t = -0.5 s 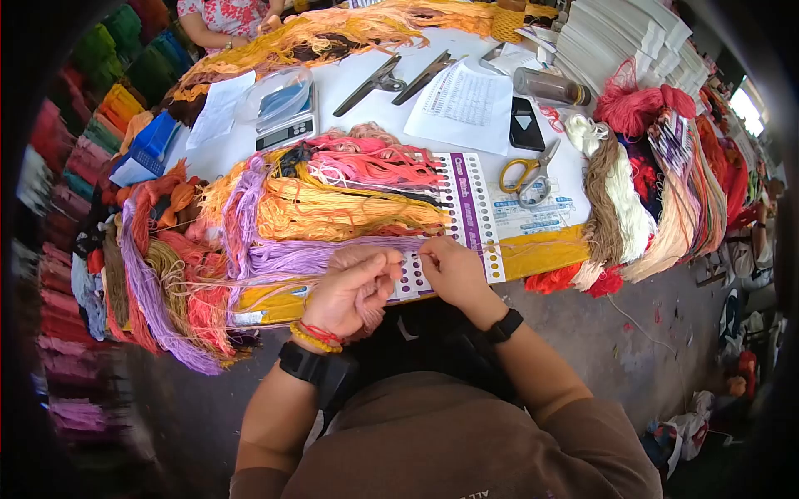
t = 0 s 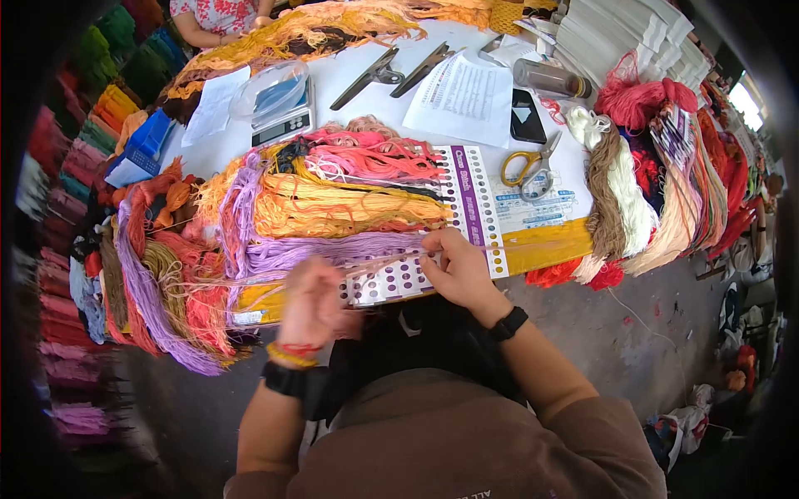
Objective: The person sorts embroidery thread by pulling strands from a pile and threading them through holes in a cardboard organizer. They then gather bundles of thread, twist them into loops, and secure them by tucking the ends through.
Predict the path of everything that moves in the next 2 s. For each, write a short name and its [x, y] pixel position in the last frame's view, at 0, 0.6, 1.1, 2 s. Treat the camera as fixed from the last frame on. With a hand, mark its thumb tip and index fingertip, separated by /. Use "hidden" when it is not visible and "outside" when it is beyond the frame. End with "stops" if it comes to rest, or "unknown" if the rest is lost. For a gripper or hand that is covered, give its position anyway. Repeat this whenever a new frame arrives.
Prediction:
dusty pink thread bundle: [335, 297] [296, 305] [338, 309] [335, 309]
left hand: [320, 263]/[325, 279] [277, 283]/[306, 280] [327, 270]/[361, 267] [336, 279]/[350, 263]
right hand: [425, 262]/[431, 246] [402, 261]/[403, 254] [356, 297]/[356, 294] [365, 297]/[369, 295]

